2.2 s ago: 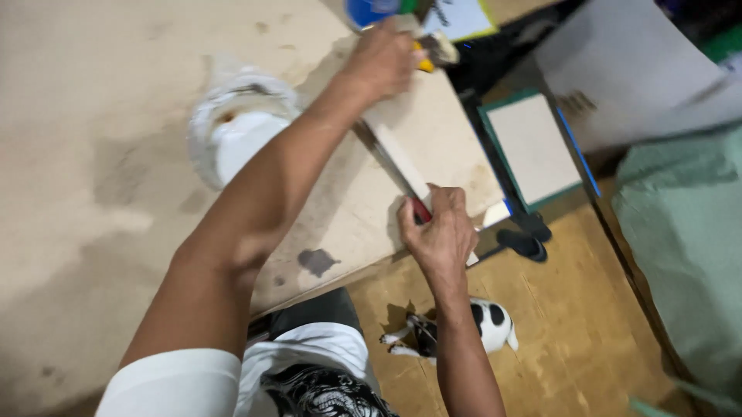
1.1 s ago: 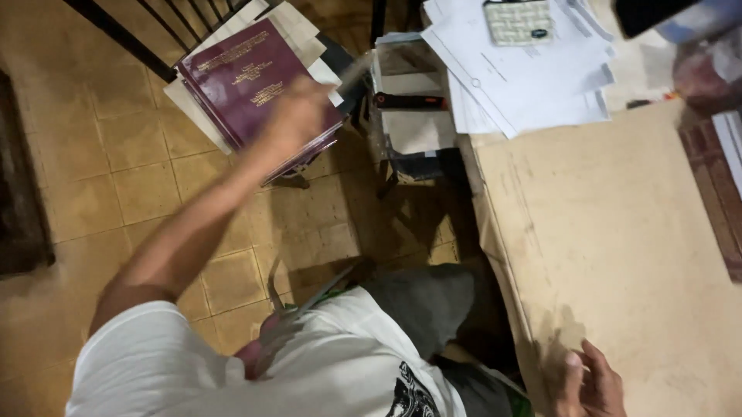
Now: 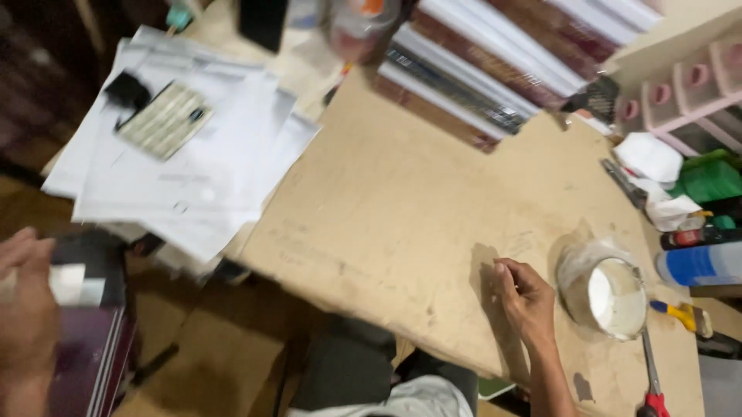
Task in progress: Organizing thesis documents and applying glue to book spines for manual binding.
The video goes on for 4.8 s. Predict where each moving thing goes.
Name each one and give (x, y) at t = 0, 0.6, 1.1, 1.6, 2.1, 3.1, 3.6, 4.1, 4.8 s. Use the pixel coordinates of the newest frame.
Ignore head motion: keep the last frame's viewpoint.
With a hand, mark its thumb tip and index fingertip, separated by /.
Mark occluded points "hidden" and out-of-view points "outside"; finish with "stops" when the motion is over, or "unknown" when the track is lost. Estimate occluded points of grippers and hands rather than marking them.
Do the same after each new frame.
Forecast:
left hand: (46, 242)/(44, 238) (384, 145)/(377, 146) (362, 176)/(369, 166) (389, 249)/(376, 263) (376, 239)/(374, 238) (363, 239)/(374, 230) (367, 221)/(365, 212) (354, 226)/(350, 244) (350, 225)/(343, 241)
right hand: (498, 268)/(493, 267) (485, 237)/(479, 235) (483, 233)/(477, 235) (488, 237)/(484, 236) (497, 244)/(488, 243) (559, 298)/(546, 305) unknown

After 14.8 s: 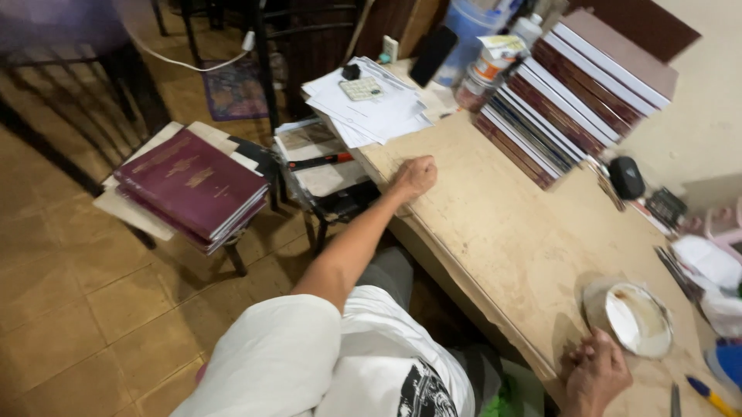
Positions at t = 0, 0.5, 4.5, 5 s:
white glue bottle with blue label: hidden hidden (555, 269) (528, 256)
small white bottle cap: hidden hidden (612, 253) (571, 224)
left hand: (429, 168)/(428, 174) (442, 163)/(442, 160) (604, 256)/(624, 261) (580, 244)/(567, 218)
right hand: (600, 329)/(589, 336) (577, 333)/(572, 331) unknown

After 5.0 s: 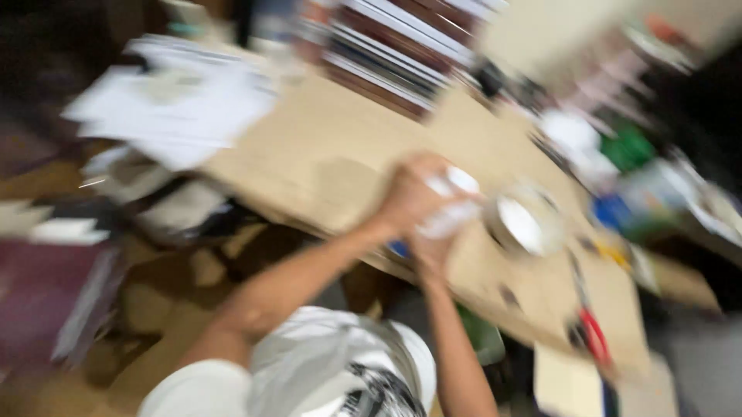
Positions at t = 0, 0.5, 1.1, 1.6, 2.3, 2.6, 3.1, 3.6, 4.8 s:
white glue bottle with blue label: (435, 215) (438, 211) (438, 212) (429, 207) (596, 248) (647, 260) (640, 240) (635, 232) (624, 251)
small white bottle cap: (461, 180) (467, 179) (472, 181) (458, 119) (353, 184) (352, 185) (353, 187) (359, 182) (359, 182)
round glue tub: (525, 220) (525, 220) (525, 220) (525, 220) (525, 220) (525, 220) (525, 220) (525, 220) (527, 240)
left hand: (476, 198)/(456, 172) (467, 195)/(470, 171) (460, 184)/(490, 179) (467, 132)/(468, 118) (361, 194)/(360, 166) (362, 196)/(358, 168) (362, 197)/(357, 176) (367, 192)/(364, 168) (512, 219)/(494, 203)
right hand: (406, 211)/(432, 199) (399, 217)/(451, 192) (399, 212)/(456, 191) (396, 220)/(444, 201) (592, 285)/(625, 250) (659, 290)/(679, 249) (676, 260)/(659, 222) (666, 249)/(659, 214) (654, 257)/(643, 232)

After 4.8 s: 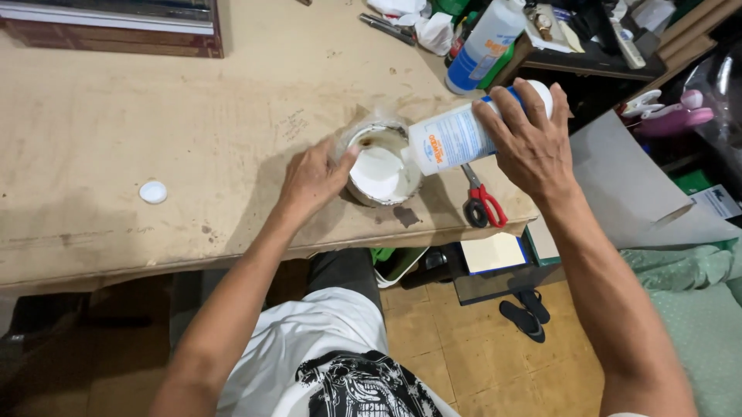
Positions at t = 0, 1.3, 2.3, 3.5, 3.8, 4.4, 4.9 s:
white glue bottle with blue label: (473, 131) (437, 75) (443, 74) (444, 78) (436, 75) (418, 75) (425, 75)
left hand: (355, 151)/(336, 135) (435, 122)/(427, 83) (433, 117)/(428, 76) (431, 118)/(427, 75) (432, 112)/(418, 70) (422, 103)/(403, 68) (424, 105)/(407, 72)
right hand: (500, 123)/(481, 104) (417, 95)/(432, 74) (419, 91)/(437, 70) (421, 92)/(438, 70) (419, 85)/(435, 69) (408, 77)/(418, 61) (413, 83)/(426, 64)

